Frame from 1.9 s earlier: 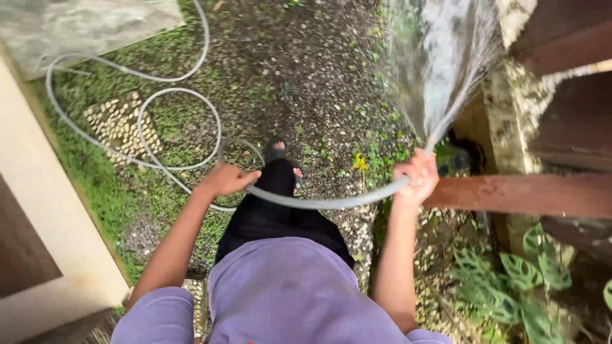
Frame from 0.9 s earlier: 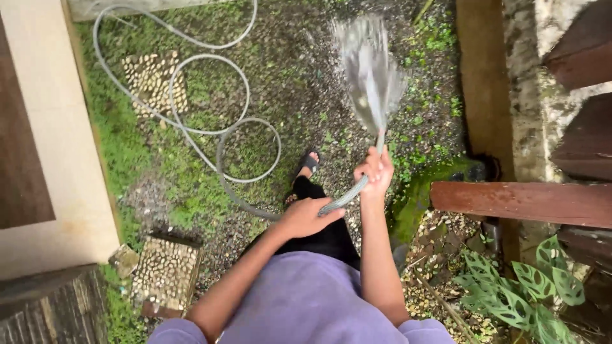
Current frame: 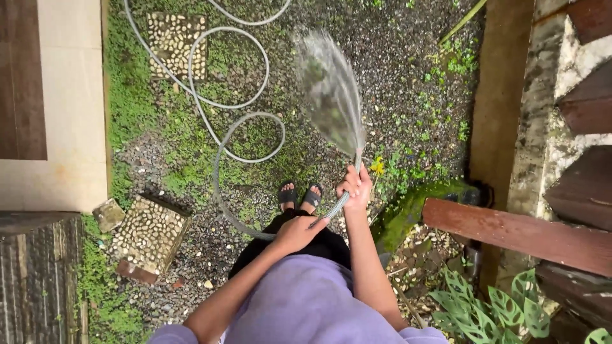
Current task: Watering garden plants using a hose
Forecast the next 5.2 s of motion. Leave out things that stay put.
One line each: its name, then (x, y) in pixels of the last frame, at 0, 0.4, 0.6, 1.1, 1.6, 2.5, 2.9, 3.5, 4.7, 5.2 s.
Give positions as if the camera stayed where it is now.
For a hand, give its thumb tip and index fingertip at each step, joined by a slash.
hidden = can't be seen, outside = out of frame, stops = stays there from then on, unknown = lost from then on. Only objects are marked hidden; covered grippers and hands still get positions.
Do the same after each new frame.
grey garden hose: (251, 232) (267, 236) (280, 230) (255, 212) (229, 75) (265, 142) (253, 165) (236, 201) (269, 157) (304, 179)
left hand: (329, 217)/(310, 236) (355, 235)/(337, 251) (368, 231)/(354, 248) (336, 198)/(330, 214) (301, 139)/(291, 157) (346, 214)/(326, 219) (317, 274)/(287, 267) (295, 277)/(270, 281) (333, 232)/(306, 232) (347, 279)/(319, 274)
right hand: (361, 164)/(361, 178) (388, 186)/(387, 198) (404, 184)/(404, 197) (374, 144)/(372, 158) (351, 84)/(345, 94) (392, 220)/(382, 224) (326, 277)/(331, 269) (329, 286)/(334, 283) (391, 262)/(406, 251) (405, 342)/(424, 340)

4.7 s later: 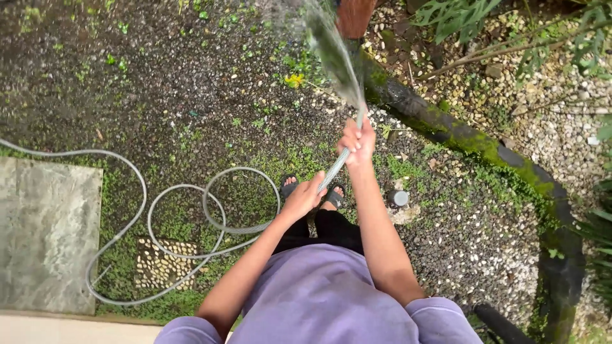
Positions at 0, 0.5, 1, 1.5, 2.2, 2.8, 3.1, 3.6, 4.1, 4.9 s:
grey garden hose: (239, 230) (256, 208) (300, 206) (306, 215) (309, 230) (345, 231) (425, 237) (585, 229) (481, 238) (569, 227)
left hand: (324, 172)/(322, 198) (364, 177)/(354, 203) (426, 205)/(396, 224) (422, 210)/(399, 229) (405, 212)/(392, 230) (453, 233)/(434, 250) (543, 243)/(512, 257) outside (566, 340)/(564, 314) (564, 229)/(549, 213)
right hand: (366, 114)/(357, 95) (441, 123)/(441, 105) (509, 172)/(502, 152) (471, 179)/(472, 180) (447, 175)/(446, 180) (507, 206)/(509, 198) outside outside outside outside

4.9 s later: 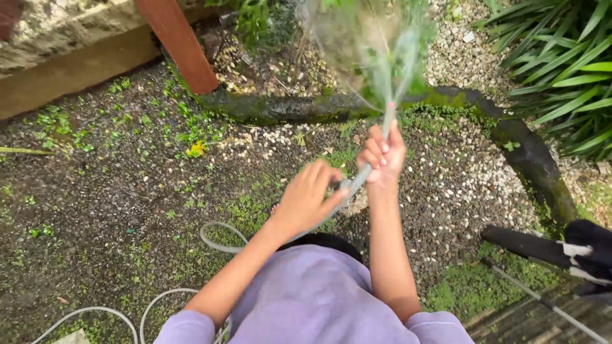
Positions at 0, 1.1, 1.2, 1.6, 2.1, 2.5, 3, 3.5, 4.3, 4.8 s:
grey garden hose: (356, 183) (318, 209) (320, 203) (312, 201) (315, 207) (322, 206) (320, 207) (348, 188) (324, 163) (350, 168)
left hand: (346, 192)/(338, 180) (448, 306)/(457, 304) (396, 263)/(402, 270) (489, 335)/(520, 315) outside (400, 236)/(429, 226) outside (330, 195)/(337, 189) (319, 174)/(320, 194) (332, 188)/(327, 204)
right hand: (396, 118)/(390, 120) (398, 104)/(397, 79) (395, 104)/(396, 80) (388, 101)/(379, 78) (394, 107)/(389, 84) (393, 109)/(391, 85) (393, 110)/(393, 87) (400, 114)/(396, 89) (352, 86)/(350, 59) (424, 74)/(428, 48)

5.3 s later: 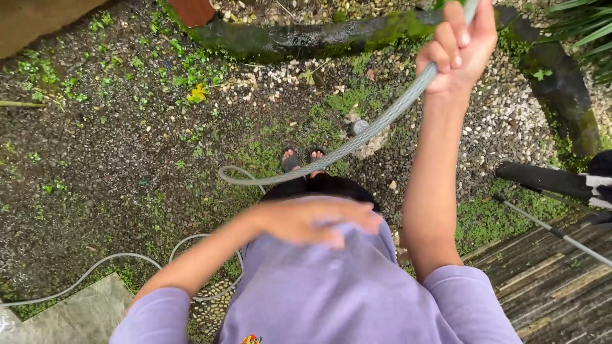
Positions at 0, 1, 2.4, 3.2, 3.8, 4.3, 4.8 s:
grey garden hose: (359, 140) (416, 65) (368, 180) (283, 41) outside outside outside
left hand: (344, 241)/(373, 231) (409, 61)/(405, 96) (446, 108)/(439, 124) (275, 44)/(288, 70) outside outside outside
right hand: outside/(475, 12) outside (479, 33)/(482, 45) outside outside outside outside

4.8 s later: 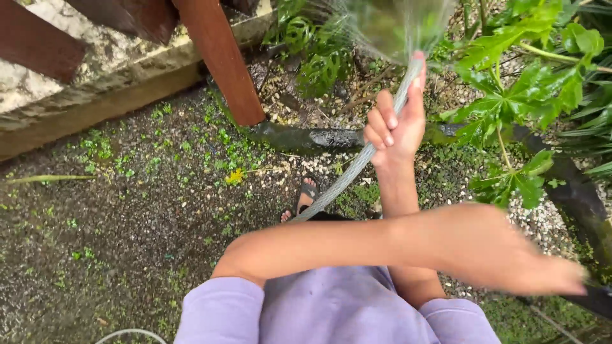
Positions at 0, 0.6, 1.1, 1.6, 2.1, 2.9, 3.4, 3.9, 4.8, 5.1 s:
grey garden hose: (342, 182) (344, 194) (335, 198) (336, 193) (335, 167) (337, 128) (299, 53) (335, 54) (277, 120) (267, 103)
left hand: (517, 261)/(528, 268) (343, 151)/(336, 162) (259, 115)/(325, 108) (277, 149)/(262, 88) (335, 125)/(337, 93) (361, 54)/(360, 43) (270, 124)/(265, 149) (279, 101)/(268, 128) (239, 159)/(226, 176) (232, 135)/(228, 159)
right hand: (420, 79)/(423, 49) (412, 98)/(413, 70) (407, 103)/(407, 77) (402, 99)/(402, 72) (391, 69)/(391, 42) (409, 12)/outside outside outside (332, 36)/(329, 17) (323, 10)/outside

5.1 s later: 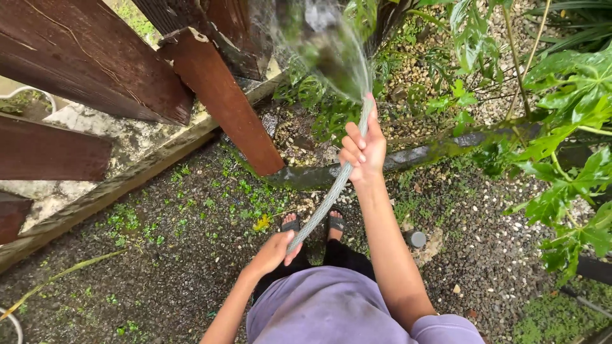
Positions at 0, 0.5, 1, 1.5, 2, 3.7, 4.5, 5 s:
grey garden hose: (327, 203) (372, 165) (377, 181) (336, 194) (313, 186) (365, 265) (384, 250) (364, 325)
left hand: (292, 231)/(294, 257) (360, 177)/(360, 194) (370, 188)/(366, 206) (329, 198)/(327, 217) (305, 197)/(304, 215) (259, 242)/(265, 234) (383, 253)/(377, 272) (449, 278)/(441, 301)
right hand: (371, 115)/(366, 93) (425, 100)/(424, 76) (410, 139)/(406, 122) (358, 160)/(347, 151) (340, 138)/(331, 125) (442, 193)/(441, 174) (406, 209)/(402, 220) (497, 239)/(495, 249)

